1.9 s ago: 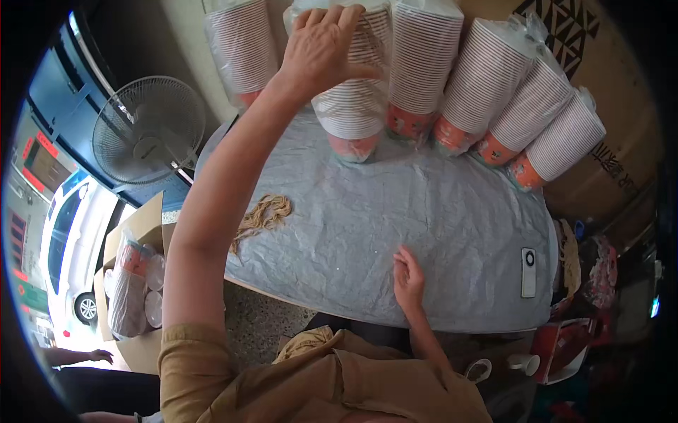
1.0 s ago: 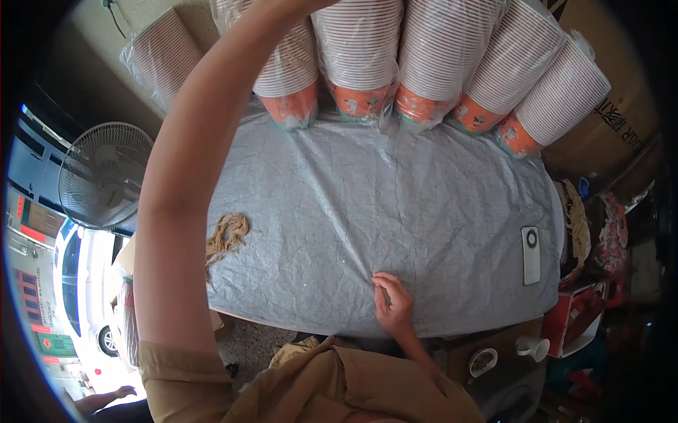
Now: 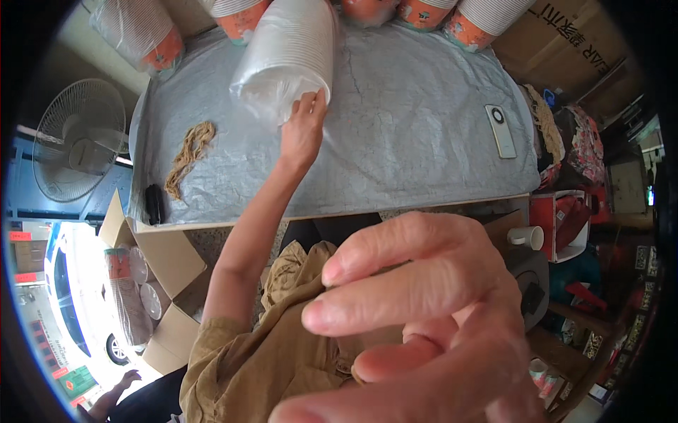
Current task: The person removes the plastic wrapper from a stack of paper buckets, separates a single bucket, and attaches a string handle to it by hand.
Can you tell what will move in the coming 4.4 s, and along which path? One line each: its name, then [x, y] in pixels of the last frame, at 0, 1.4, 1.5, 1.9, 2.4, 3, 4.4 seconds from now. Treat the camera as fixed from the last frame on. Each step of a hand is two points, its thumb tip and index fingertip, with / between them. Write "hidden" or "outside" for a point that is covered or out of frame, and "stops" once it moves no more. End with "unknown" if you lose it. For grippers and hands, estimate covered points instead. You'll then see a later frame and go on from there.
stack of orange paper buckets: [291, 55] [316, 51] [323, 52] [320, 58] [323, 66] [328, 66] [325, 86]
clear plastic wrapper: [281, 69] [317, 100] [325, 95] [322, 101] [324, 108] [328, 107] [325, 130]
left hand: [318, 115]/[323, 93] [294, 144]/[294, 142] [324, 154]/[316, 153] [316, 152]/[325, 163] [321, 170]/[325, 180] [312, 151]/[325, 162] [262, 64]/[273, 79]
right hand: [386, 239]/[378, 208] [303, 173]/[297, 176] [305, 175]/[300, 182] [313, 198]/[314, 204] [312, 179]/[310, 192] [309, 212]/[318, 228] [359, 45]/[343, 59]

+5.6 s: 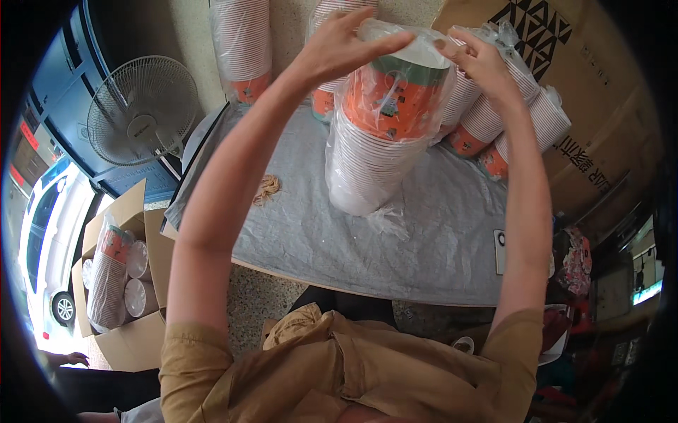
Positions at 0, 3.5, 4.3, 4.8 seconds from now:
stack of orange paper buckets: [381, 127] [371, 116] [358, 88] [308, 132]
clear plastic wrapper: [377, 137] [431, 63] [392, 111] [392, 102]
left hand: [399, 48]/[370, 17] [434, 12]/outside [333, 100]/[285, 47] [283, 194]/[285, 185]
right hand: [443, 44]/[449, 33] [431, 41]/[452, 5] [391, 120]/[389, 113] [369, 161]/[359, 152]

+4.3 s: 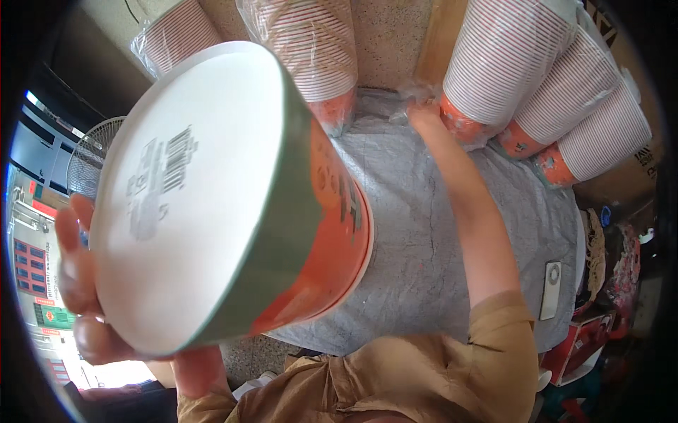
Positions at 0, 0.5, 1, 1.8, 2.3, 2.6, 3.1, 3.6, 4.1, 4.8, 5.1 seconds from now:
stack of orange paper buckets: [249, 211] [296, 161] [401, 176] [414, 186] [416, 190] [425, 182] stops
single orange paper bucket: hidden hidden hidden hidden [407, 267] [421, 256] [427, 256] [377, 338] [328, 316] [339, 302] [343, 295]
left hand: [177, 316]/[75, 249] [285, 236]/[290, 218] [323, 199]/[343, 185] [361, 187]/[380, 190] [369, 259]/[361, 255] [381, 253]/[374, 249] [387, 258]/[380, 255] [337, 328]/[334, 308] [293, 331]/[267, 295] [362, 340]/[308, 289] [358, 344]/[314, 291]
right hand: [418, 111]/[415, 99] [379, 205]/[367, 185] [456, 213]/[427, 187] [475, 213]/[465, 199] [442, 265]/[451, 261] [455, 248]/[457, 251] [457, 251]/[455, 260] [418, 342]/[419, 354] [382, 319]/[383, 314] [330, 253]/[320, 248] [361, 271]/[353, 246]

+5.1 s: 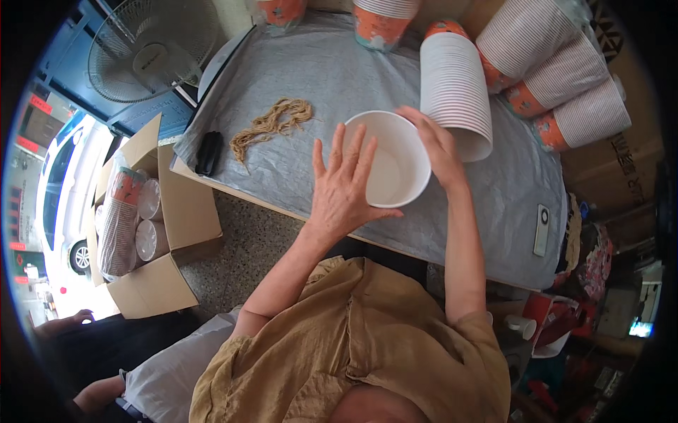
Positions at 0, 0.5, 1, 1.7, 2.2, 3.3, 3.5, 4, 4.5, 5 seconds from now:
single orange paper bucket: [388, 159] [380, 129] stops
left hand: [396, 216]/[372, 138] [288, 154]/[285, 149] [290, 141]/[286, 143] [315, 143]/[308, 120] [309, 122]/[303, 102] [381, 235]/[380, 221] [391, 236]/[396, 218] [374, 222]/[374, 218] [370, 225]/[374, 222] [380, 221]/[370, 242]
right hand: [417, 125]/[404, 114] [448, 234]/[436, 230] [338, 195]/[331, 193] [306, 163]/[305, 175] [338, 197]/[334, 207] [424, 217]/[409, 206] [411, 223]/[394, 206] [398, 237]/[386, 232] [387, 233]/[387, 229] [390, 237]/[390, 231]

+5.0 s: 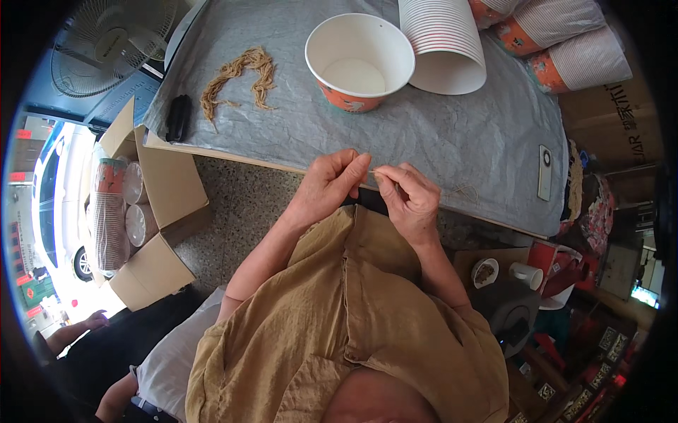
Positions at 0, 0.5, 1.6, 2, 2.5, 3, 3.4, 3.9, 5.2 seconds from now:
single orange paper bucket: [359, 60] [359, 60] [359, 60] [359, 60] [348, 63] [336, 68] [339, 77] [352, 88] [362, 110]
single tan string: [372, 171] [374, 165] [386, 153] [409, 139] [406, 129] [409, 139] [407, 142] [376, 131] [364, 160]
left hand: [366, 158]/[358, 183] [364, 157]/[362, 169] [372, 148]/[367, 158] [348, 102]/[351, 88] [336, 108]/[336, 93] [312, 111]/[315, 102] [306, 95]/[317, 81] [327, 148]/[341, 138] [337, 175]/[344, 168]
right hand: [380, 175]/[380, 169] [384, 170]/[383, 166] [395, 153]/[393, 154] [422, 136]/[420, 135] [411, 126]/[407, 127] [416, 138]/[414, 139] [415, 138]/[412, 140] [387, 126]/[385, 127] [368, 151]/[373, 160]

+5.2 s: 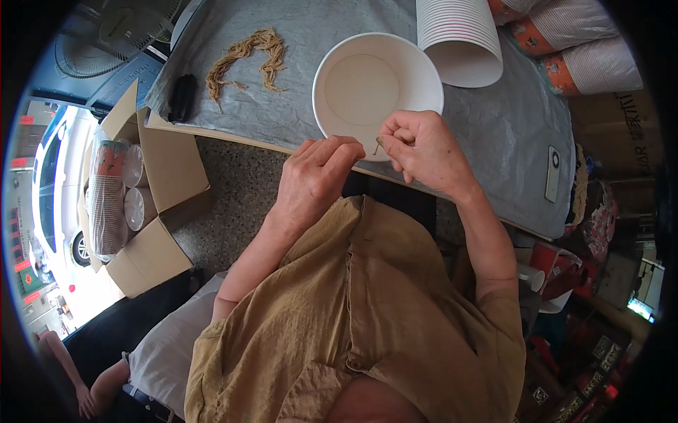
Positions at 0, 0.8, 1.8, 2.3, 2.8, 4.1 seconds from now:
single orange paper bucket: [377, 95] [390, 79] [366, 71] [359, 52] stops
single tan string: [377, 147] [379, 135] [389, 121] [390, 121] [416, 119] [407, 116]
left hand: [348, 161]/[356, 154] [354, 147]/[373, 134] [355, 127]/[373, 117] [341, 98]/[364, 74] [403, 112]/[399, 124] [392, 117]/[397, 120]
right hand: [382, 138]/[386, 147] [392, 133]/[394, 141] [381, 126]/[378, 135] [417, 147]/[418, 151] [451, 114]/[439, 113] [426, 105]/[420, 106]

